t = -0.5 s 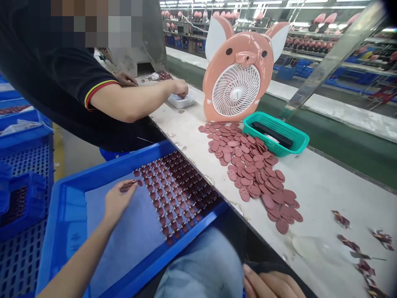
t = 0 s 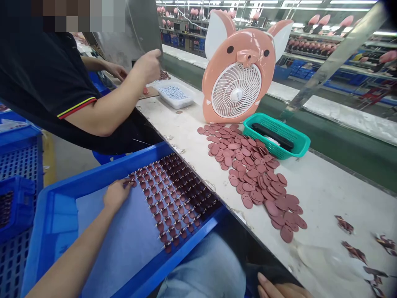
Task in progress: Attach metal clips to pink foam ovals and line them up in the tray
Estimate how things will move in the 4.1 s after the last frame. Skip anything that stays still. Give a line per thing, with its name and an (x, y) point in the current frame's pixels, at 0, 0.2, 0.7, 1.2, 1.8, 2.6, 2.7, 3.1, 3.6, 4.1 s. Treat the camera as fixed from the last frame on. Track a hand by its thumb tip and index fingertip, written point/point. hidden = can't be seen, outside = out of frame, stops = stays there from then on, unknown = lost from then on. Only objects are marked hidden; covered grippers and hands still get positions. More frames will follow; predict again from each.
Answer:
pink foam oval with metal clip: (128, 184) (130, 182) (138, 181) stops
translucent glue bottle: (327, 263) (327, 263) (327, 263) outside outside outside outside outside hidden hidden

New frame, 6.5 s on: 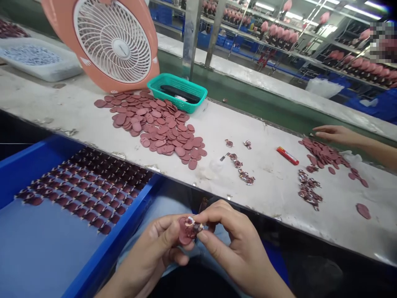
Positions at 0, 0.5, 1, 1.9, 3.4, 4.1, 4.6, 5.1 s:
pink foam oval: (185, 230) (183, 233) (183, 234) (176, 231) (167, 205) (85, 204) (28, 212) hidden
metal clip: (195, 226) (189, 228) (188, 234) (180, 236) (171, 213) (80, 203) (18, 216) hidden
left hand: (188, 221)/(195, 230) (185, 220)/(191, 231) (185, 221)/(192, 226) (179, 219)/(186, 230) (150, 207)/(167, 201) (75, 200)/(82, 201) (35, 209)/(29, 207) (11, 191)/outside
right hand: (199, 232)/(191, 225) (195, 233)/(189, 228) (193, 235)/(189, 234) (189, 239)/(179, 233) (176, 216)/(166, 210) (136, 233)/(126, 242) unknown

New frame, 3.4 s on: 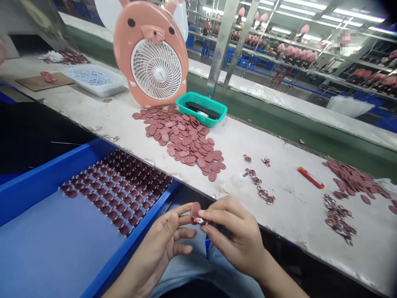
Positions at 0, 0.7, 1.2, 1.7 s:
pink foam oval: (195, 212) (119, 201) (67, 202) hidden
metal clip: (199, 220) (115, 199) (60, 204) hidden
left hand: (181, 211)/(191, 209) (113, 196)/(116, 198) (73, 200)/(68, 197) (65, 183)/(57, 178)
right hand: (205, 224)/(198, 216) (166, 234)/(158, 241) unknown

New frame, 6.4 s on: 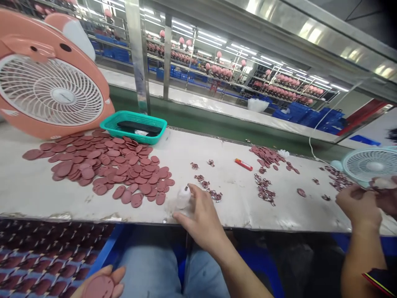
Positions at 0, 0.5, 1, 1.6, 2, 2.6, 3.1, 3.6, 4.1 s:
metal clip: (216, 196) (216, 197) (204, 232) (153, 295) outside outside outside outside outside
right hand: (183, 208)/(191, 188) (220, 196)/(221, 198) (206, 231)/(202, 226) outside/(150, 293) outside outside outside outside outside

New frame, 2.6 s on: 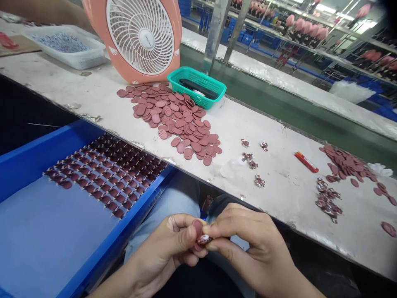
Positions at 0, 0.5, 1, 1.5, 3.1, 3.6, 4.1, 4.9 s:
translucent glue bottle: (231, 169) (231, 169) (231, 169) (231, 169) (231, 169) (231, 169) (231, 169) (224, 183)
pink foam oval: (197, 234) (196, 247) (195, 239) (195, 238) (56, 197) (63, 193) stops
metal clip: (203, 238) (201, 266) (199, 247) (199, 247) (48, 200) (57, 195) (55, 193) (46, 186)
left hand: (204, 225)/(204, 234) (197, 250)/(203, 250) (194, 228)/(200, 244) (196, 228)/(199, 242) (64, 192)/(59, 191) (70, 193)/(63, 192) (59, 172)/(52, 170) (165, 177)/(174, 175)
right hand: (208, 242)/(203, 239) (209, 266)/(200, 258) (206, 255)/(195, 243) (205, 256)/(192, 243) unknown

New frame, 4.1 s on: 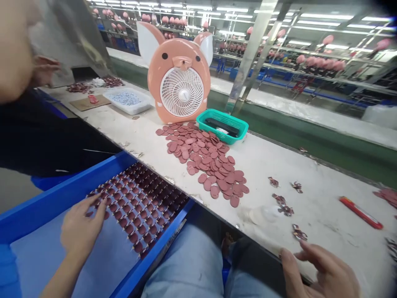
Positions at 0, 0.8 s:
translucent glue bottle: (261, 215) (266, 238)
metal clip: (100, 215) (112, 221)
left hand: (108, 196)/(102, 194) (197, 216)/(209, 217)
right hand: (282, 247)/(298, 237) (255, 243)/(245, 239)

